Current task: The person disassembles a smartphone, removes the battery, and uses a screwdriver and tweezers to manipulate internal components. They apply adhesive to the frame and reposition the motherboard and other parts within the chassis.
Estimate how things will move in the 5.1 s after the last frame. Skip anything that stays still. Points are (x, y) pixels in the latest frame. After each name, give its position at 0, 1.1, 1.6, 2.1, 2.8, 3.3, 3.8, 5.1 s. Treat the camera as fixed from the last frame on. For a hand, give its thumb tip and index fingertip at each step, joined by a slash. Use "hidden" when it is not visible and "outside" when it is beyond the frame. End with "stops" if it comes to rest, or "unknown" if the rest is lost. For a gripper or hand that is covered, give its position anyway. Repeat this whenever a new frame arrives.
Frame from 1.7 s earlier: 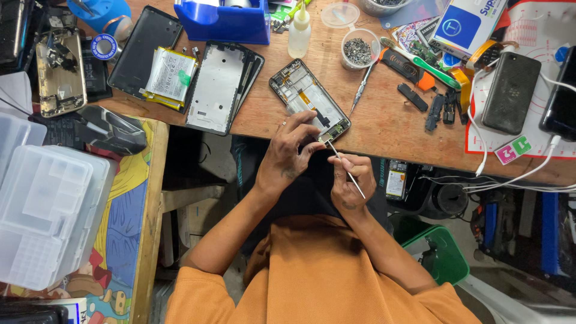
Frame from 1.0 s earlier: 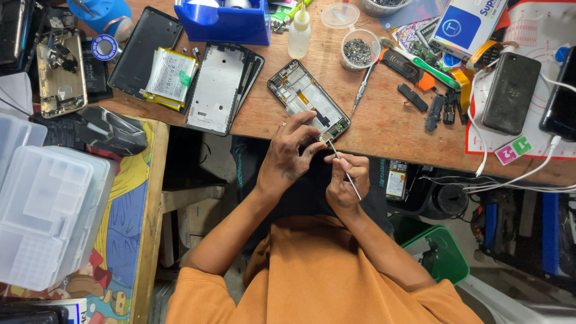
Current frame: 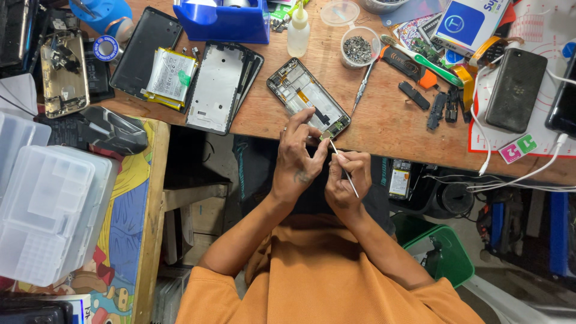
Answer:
metal tweezers: (345, 168) (339, 172) (345, 168) (339, 171) (404, 129) (375, 112) hidden (377, 102)
needle-tip squeeze bottle: (298, 34) (298, 34) (298, 34) (298, 34) (298, 34) (298, 34) (298, 33) (364, 105)
left hand: (327, 141)/(319, 134) (326, 142)/(318, 135) (328, 140)/(319, 134) (327, 140)/(319, 134) (326, 140)/(318, 136) (323, 142)/(316, 138) (324, 141)/(318, 137) (316, 139)/(312, 131)
right hand: (333, 155)/(339, 159) (330, 158)/(336, 161) (334, 155)/(342, 160) (329, 155)/(335, 159) (389, 134)/(403, 116) (382, 100)/(390, 91) (287, 47)/(302, 10) (386, 110)/(352, 97)

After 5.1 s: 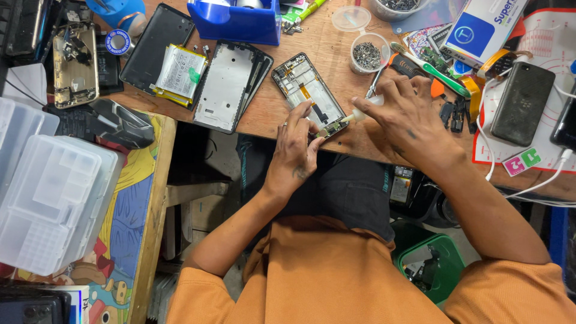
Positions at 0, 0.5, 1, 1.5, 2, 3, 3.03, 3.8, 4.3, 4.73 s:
needle-tip squeeze bottle: (367, 108) (365, 108) (369, 106) (374, 108) (375, 122) (370, 134) (370, 134) (361, 156) (359, 161) (359, 162)
left hand: (318, 140)/(315, 132) (318, 140)/(316, 132) (318, 141)/(314, 132) (317, 141)/(314, 132) (313, 139)/(313, 132) (311, 140)/(313, 132) (310, 140)/(313, 131) (330, 146)/(315, 130) (327, 141)/(318, 130) (328, 142)/(316, 125)
right hand: (389, 114)/(356, 99) (384, 116)/(355, 100) (389, 113)/(360, 99) (389, 112)/(365, 100) (388, 136)/(364, 114) (383, 141)/(358, 120) (382, 144)/(358, 122) (367, 171)/(358, 134) (363, 175)/(357, 138) (361, 177)/(356, 138)

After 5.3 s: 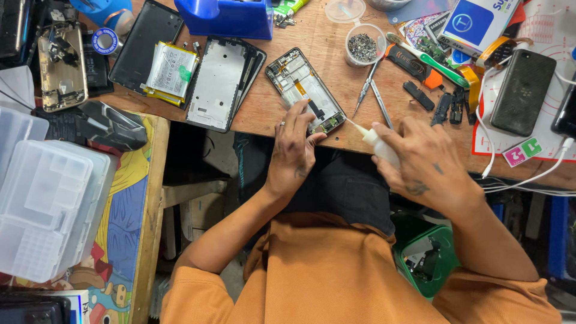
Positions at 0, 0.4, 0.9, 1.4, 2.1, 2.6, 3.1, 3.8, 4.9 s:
needle-tip squeeze bottle: (383, 148) (382, 105) (330, 55) (336, 57) (335, 43) stops
orange and black pry tool: (413, 66) (413, 66) (413, 66) (413, 66) (413, 66) (413, 66) (413, 66) (413, 66) (433, 64)
left hand: (318, 134)/(313, 119) (310, 137)/(312, 126) (303, 145)/(311, 122) (309, 134)/(308, 124) (316, 136)/(308, 126) (315, 137)/(306, 121) (317, 138)/(307, 123) (313, 139)/(306, 122) (314, 140)/(307, 130)
right hand: (380, 162)/(377, 125) (370, 118)/(380, 84) (315, 69)/(338, 43) (332, 66)/(355, 44) (347, 76)/(357, 64) unknown

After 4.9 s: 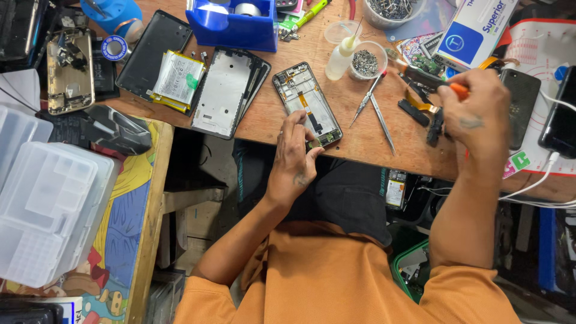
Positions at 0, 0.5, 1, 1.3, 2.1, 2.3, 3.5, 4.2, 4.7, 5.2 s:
orange and black pry tool: (434, 81) (375, 121) (358, 127) (351, 129) (341, 122) (344, 138) (346, 101) (338, 131) (336, 125) (327, 94)
right hand: (443, 90)/(451, 88) (368, 123)/(378, 114) (349, 135)/(346, 125) (347, 134)/(340, 124) (342, 131)/(336, 123) (344, 137)/(339, 128) (337, 123)/(342, 118) (343, 136)/(336, 126) (340, 134)/(336, 124) (325, 124)/(324, 98)

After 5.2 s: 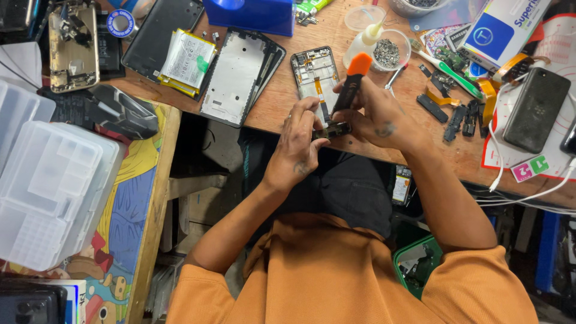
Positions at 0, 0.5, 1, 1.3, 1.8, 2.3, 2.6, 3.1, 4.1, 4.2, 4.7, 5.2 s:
orange and black pry tool: (349, 88) (332, 82) (323, 82) (323, 79) (322, 79) (320, 82) (323, 88) (367, 92) (380, 94) stops
small green circuit board: (331, 131) (331, 132) (331, 133) (332, 132) (331, 130) (332, 131) (328, 133) (329, 130) (331, 119) (334, 119) (334, 117) (337, 113)
left hand: (325, 142)/(320, 122) (321, 141)/(319, 119) (320, 141)/(318, 116) (322, 141)/(317, 126) (320, 140)/(318, 127) (324, 141)/(319, 126) (324, 144)/(321, 125) (326, 133)/(320, 130) (321, 114)/(319, 114) (324, 115)/(322, 115) (320, 121)/(325, 121) (316, 114)/(317, 112)
right hand: (337, 118)/(339, 90) (329, 114)/(330, 94) (327, 110)/(325, 99) (328, 104)/(325, 95) (326, 110)/(327, 98) (326, 109)/(328, 99) (328, 116)/(327, 108) (370, 124)/(374, 117) (361, 121)/(370, 103) (347, 123)/(356, 101) (350, 117)/(351, 104) (359, 112)/(365, 100)

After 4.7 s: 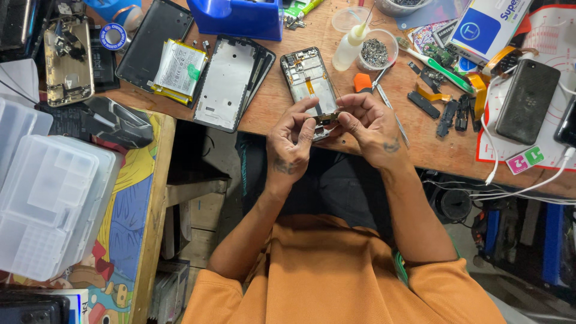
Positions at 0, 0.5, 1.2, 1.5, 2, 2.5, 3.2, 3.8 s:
small green circuit board: (326, 117) (328, 112) (344, 121) (345, 131) (343, 133) (351, 129) (350, 134) (343, 131)
left hand: (312, 121)/(317, 121) (307, 114)/(309, 113) (327, 123)/(325, 112) (327, 123)/(330, 134) (334, 125)/(329, 141) (334, 121)/(337, 130) (336, 122)/(334, 139) (333, 121)/(332, 138)
right hand: (342, 116)/(342, 103) (350, 111)/(356, 99) (364, 122)/(366, 112) (368, 128)/(361, 117) (362, 134)/(369, 122) (371, 132)/(373, 125) (363, 139)/(368, 125) (353, 129)/(361, 125)

